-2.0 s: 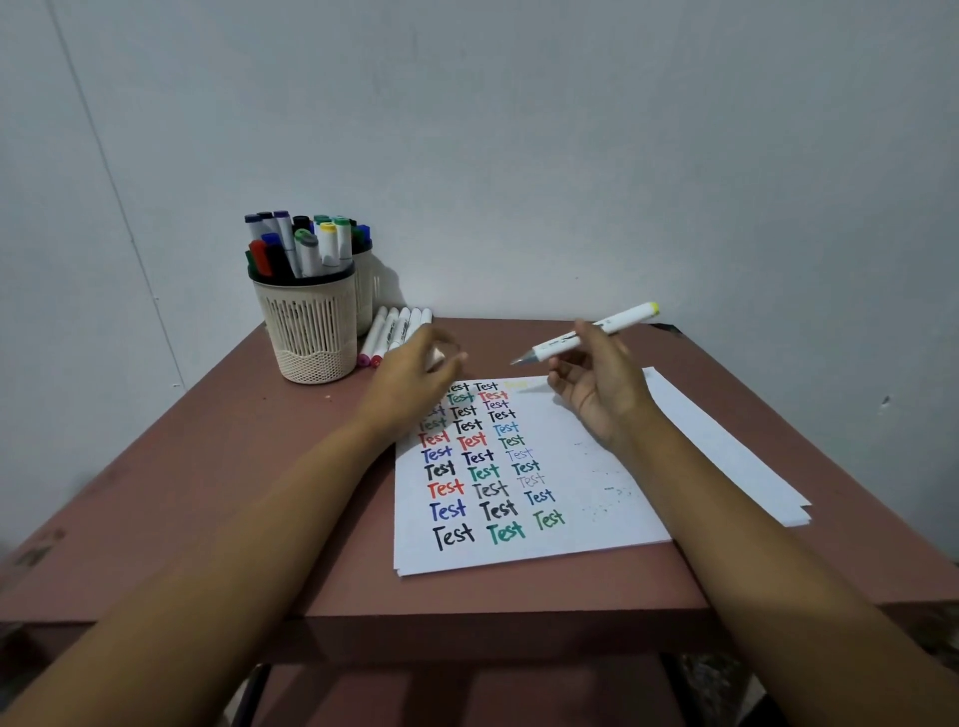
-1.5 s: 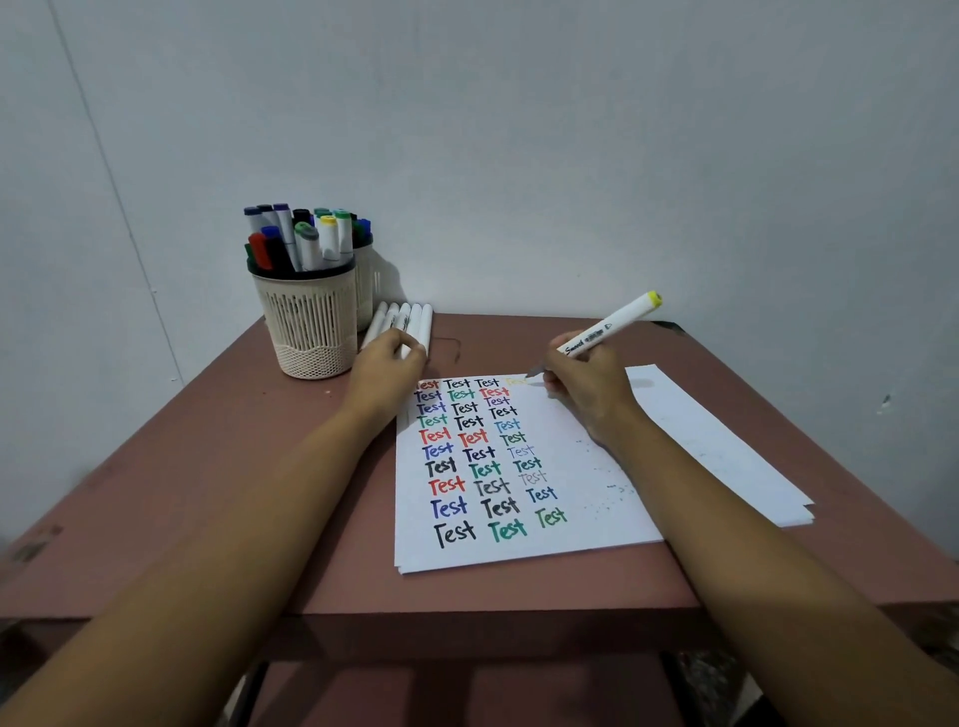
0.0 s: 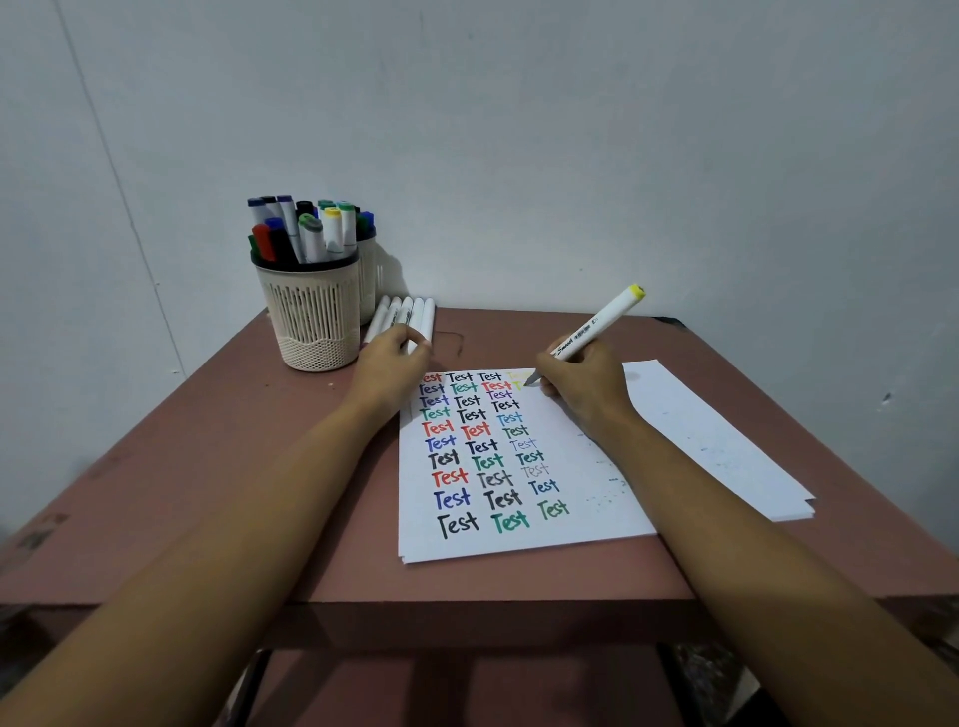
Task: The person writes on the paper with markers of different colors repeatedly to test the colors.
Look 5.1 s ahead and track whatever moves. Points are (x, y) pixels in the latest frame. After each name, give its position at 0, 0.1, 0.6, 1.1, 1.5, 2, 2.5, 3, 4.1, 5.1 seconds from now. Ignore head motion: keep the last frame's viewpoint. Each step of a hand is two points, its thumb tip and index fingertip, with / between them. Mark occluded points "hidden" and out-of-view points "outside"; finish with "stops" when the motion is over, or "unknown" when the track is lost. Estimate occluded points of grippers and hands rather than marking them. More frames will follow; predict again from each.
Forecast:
white marker with yellow ends: (590, 330) (591, 330) (593, 329) (597, 327) (598, 325) (600, 327) (603, 325) (579, 333) (531, 324) (308, 160)
white marker cap with yellow end: (409, 346) (410, 346) (410, 347) (410, 346) (411, 347) (420, 345) (467, 356) (483, 360) (462, 322) (269, 68)
left hand: (425, 338)/(427, 344) (425, 338)/(427, 344) (426, 338)/(428, 344) (427, 338)/(427, 342) (426, 339)/(429, 344) (432, 332)/(430, 336) (471, 354)/(481, 323) (488, 359)/(495, 319) (469, 328)/(475, 328) (272, 72)/(279, 60)
right hand: (541, 364)/(546, 362) (543, 364)/(546, 361) (547, 362)/(550, 359) (548, 360)/(552, 360) (550, 358)/(557, 358) (550, 357)/(556, 354) (547, 329)/(545, 334) (528, 336)/(524, 340) (536, 316)/(533, 331) (531, 383)/(529, 377)

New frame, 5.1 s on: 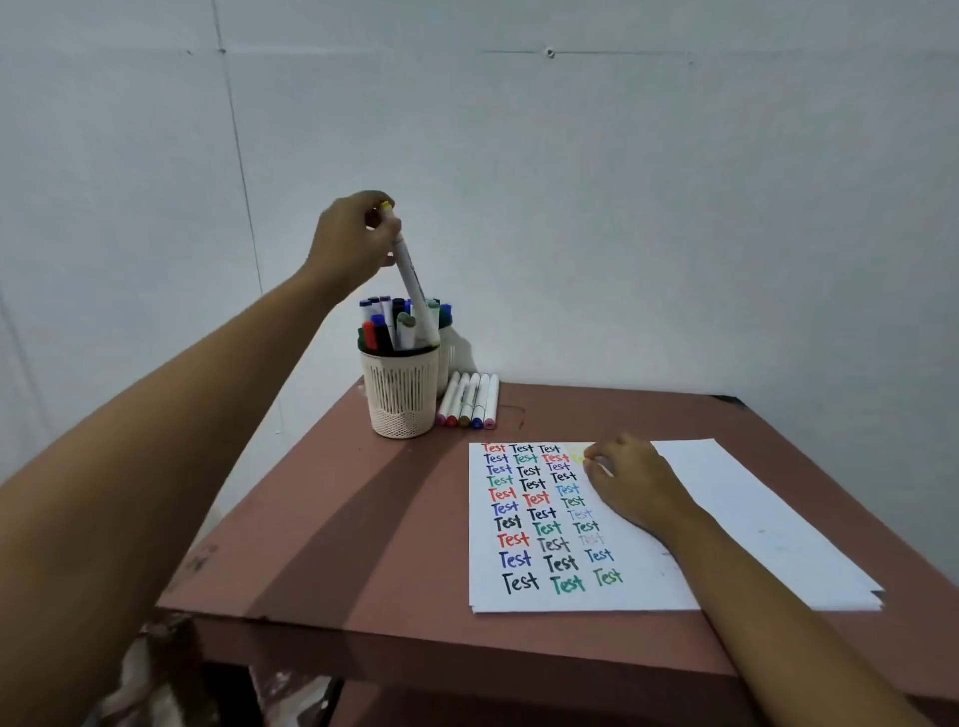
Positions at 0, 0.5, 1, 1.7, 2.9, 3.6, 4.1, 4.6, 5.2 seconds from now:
white marker with yellow ends: (409, 274) (410, 290) (415, 326) hidden hidden hidden hidden hidden hidden
white marker with pink ends: (491, 400) (491, 400) (491, 400) (491, 400) (548, 403) (603, 423) (605, 421) (650, 407) (649, 425)
white marker cap with yellow end: (388, 214) (407, 246) hidden hidden hidden hidden hidden hidden hidden
white marker cap with pink end: hidden hidden hidden hidden (511, 401) (546, 426) (542, 435) (508, 420) (478, 420)
left hand: (391, 218)/(395, 208) (404, 244)/(411, 239) (417, 319)/(415, 304) (474, 443)/(473, 432) (469, 435)/(472, 428) (549, 428)/(548, 411) (564, 436)/(560, 428) (540, 418)/(529, 408) (492, 413)/(490, 419)
right hand: (588, 456)/(585, 451) (585, 454)/(584, 446) (583, 453)/(584, 445) (579, 445)/(586, 449) (590, 403)/(576, 410) (660, 400)/(642, 427) (589, 411)/(585, 425) (632, 392)/(630, 401) (601, 443)/(607, 440)

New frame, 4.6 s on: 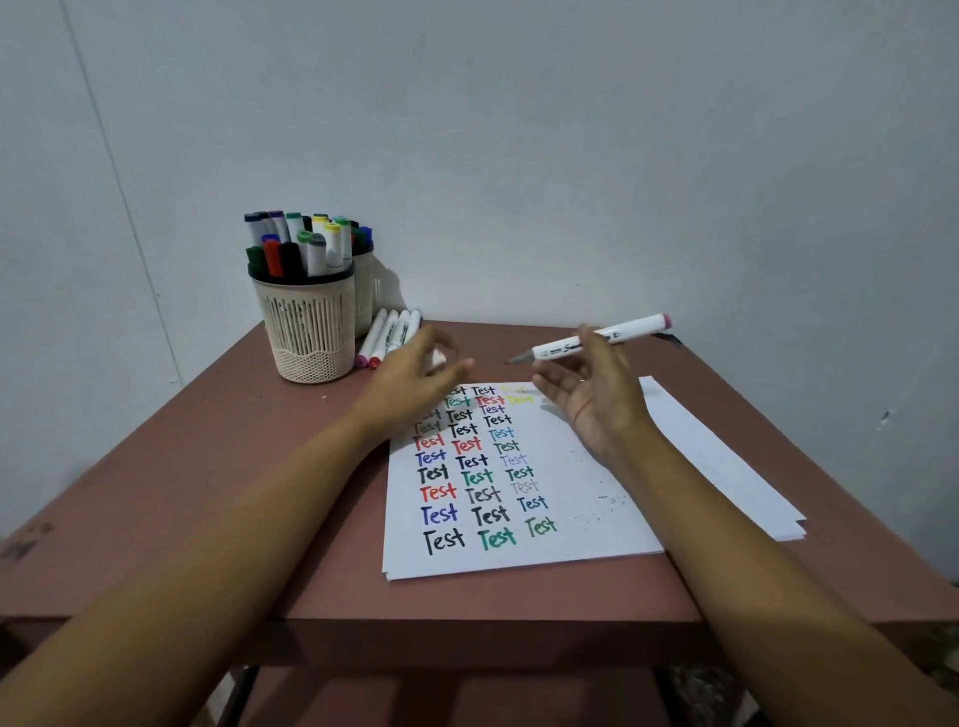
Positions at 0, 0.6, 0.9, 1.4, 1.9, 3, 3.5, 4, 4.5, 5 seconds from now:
white marker with pink ends: (593, 339) (594, 359) (587, 360) (589, 361) (597, 358) (591, 357) (594, 361) (594, 358) (612, 352) (581, 354)
white marker cap with pink end: (436, 360) (404, 361) (405, 363) (406, 364) (406, 364) (406, 364) (406, 364) (407, 363) (446, 361) (470, 375)
left hand: (472, 357)/(460, 346) (420, 352)/(418, 360) (422, 353)/(418, 362) (421, 354)/(420, 363) (422, 354)/(421, 364) (423, 355)/(420, 365) (423, 355)/(422, 364) (423, 353)/(421, 363) (442, 350)/(468, 346) (476, 375)/(486, 346)
right hand: (573, 326)/(570, 337) (538, 383)/(545, 380) (532, 387)/(540, 385) (531, 386)/(542, 384) (536, 382)/(555, 384) (536, 384)/(556, 389) (539, 384)/(558, 388) (538, 382)/(555, 387) (546, 350)/(551, 354) (525, 355)/(518, 362)

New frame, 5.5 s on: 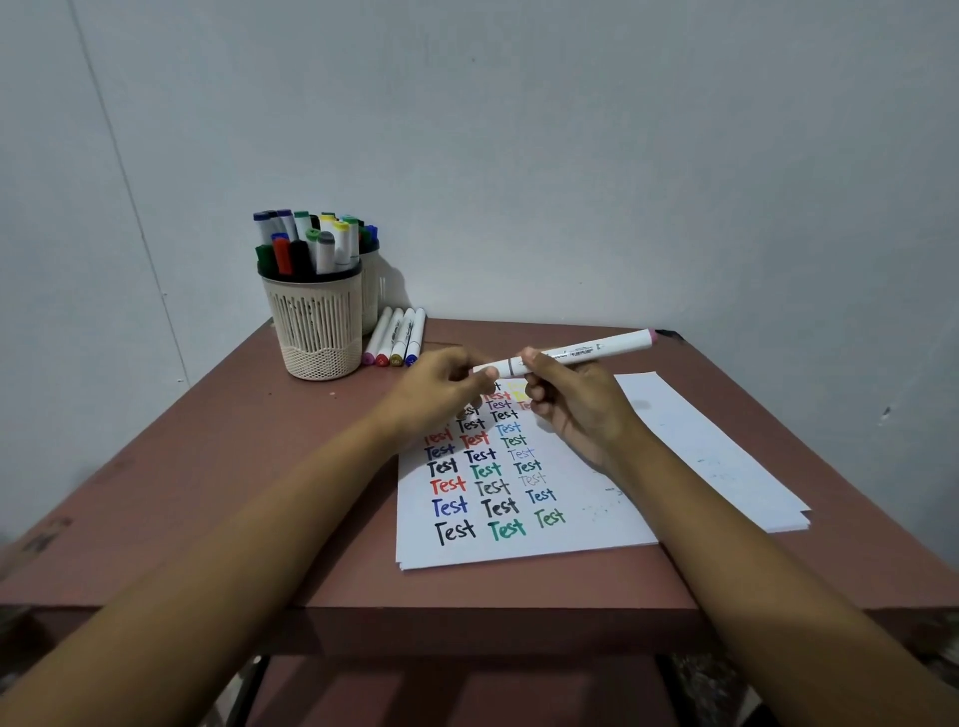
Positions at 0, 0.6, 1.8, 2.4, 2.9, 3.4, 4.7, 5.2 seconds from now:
white marker with pink ends: (563, 355) (563, 356) (302, 150) (293, 217) (303, 211) (306, 205) hidden hidden
white marker cap with pink end: (490, 370) (492, 368) (264, 55) (280, 177) (296, 178) (297, 174) hidden hidden
left hand: (496, 367)/(500, 371) (495, 369)/(502, 373) (268, 48)/(274, 50) (280, 166)/(277, 162) (288, 165)/(290, 162) (294, 162)/(289, 159) (414, 387)/(411, 387) (414, 390)/(415, 386)
right hand: (521, 351)/(520, 362) (520, 355)/(515, 364) (524, 395)/(516, 395) (522, 396)/(516, 395) (524, 396)/(517, 394) (523, 396)/(516, 394) (512, 392)/(522, 401) (401, 353)/(406, 344)

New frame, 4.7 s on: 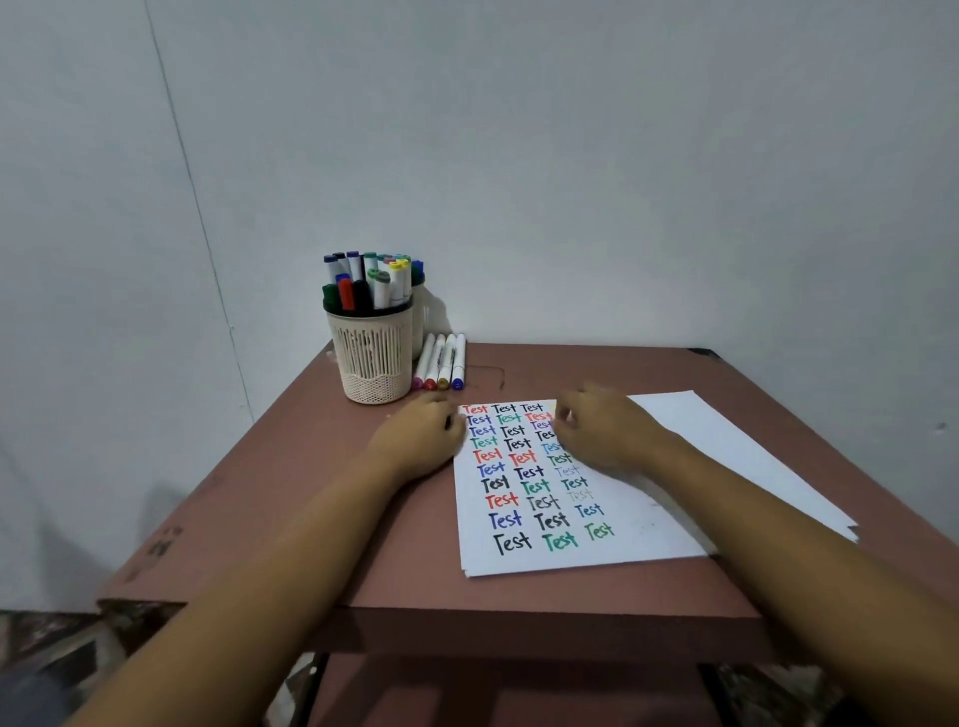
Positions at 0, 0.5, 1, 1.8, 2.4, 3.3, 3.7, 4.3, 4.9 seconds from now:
white marker with blue ends: (458, 361) (457, 354) (482, 352) (559, 379) (577, 380) (582, 369) (663, 372) (631, 376) (632, 376)
white marker cap with blue end: hidden hidden (465, 344) (503, 393) (516, 400) (462, 387) (442, 383) (445, 388) (447, 390)
left hand: (462, 409)/(458, 409) (462, 412)/(462, 408) (462, 408)/(457, 413) (505, 399)/(506, 387) (537, 405)/(517, 402) (539, 409)/(524, 368) (447, 385)/(459, 379) (454, 388)/(466, 384) (456, 392)/(467, 387)
right hand: (555, 412)/(564, 421) (448, 377)/(451, 368) (490, 361)/(493, 354) (591, 349)/(583, 373) (556, 374)/(553, 385) (569, 360)/(562, 369) (602, 380)/(618, 375) (580, 411)/(589, 409) (581, 410)/(606, 408)

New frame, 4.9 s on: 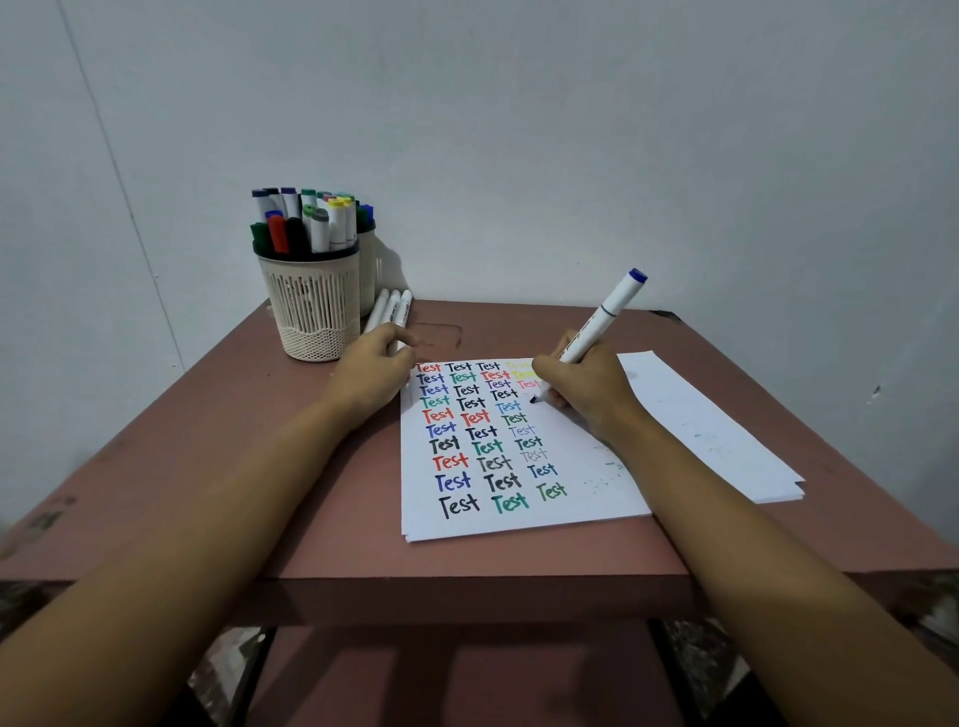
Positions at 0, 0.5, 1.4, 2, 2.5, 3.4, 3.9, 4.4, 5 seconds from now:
white marker with blue ends: (592, 331) (595, 328) (597, 328) (608, 324) (618, 321) (552, 333) (549, 334) (546, 333) (639, 302)
white marker cap with blue end: (397, 346) (398, 347) (399, 347) (399, 349) (426, 345) (472, 366) (484, 364) (488, 360) (657, 360)
left hand: (407, 348)/(419, 344) (408, 349)/(420, 344) (410, 349)/(422, 346) (409, 351)/(423, 346) (443, 338)/(445, 324) (488, 367)/(485, 340) (487, 363)/(480, 390) (487, 360)/(482, 378) (431, 357)/(432, 350)
right hand: (539, 369)/(564, 366) (538, 362)/(558, 365) (542, 362)/(564, 366) (553, 354)/(574, 360) (559, 342)/(566, 342) (509, 336)/(500, 351) (505, 344)/(498, 349) (501, 346)/(495, 351) (629, 298)/(640, 309)

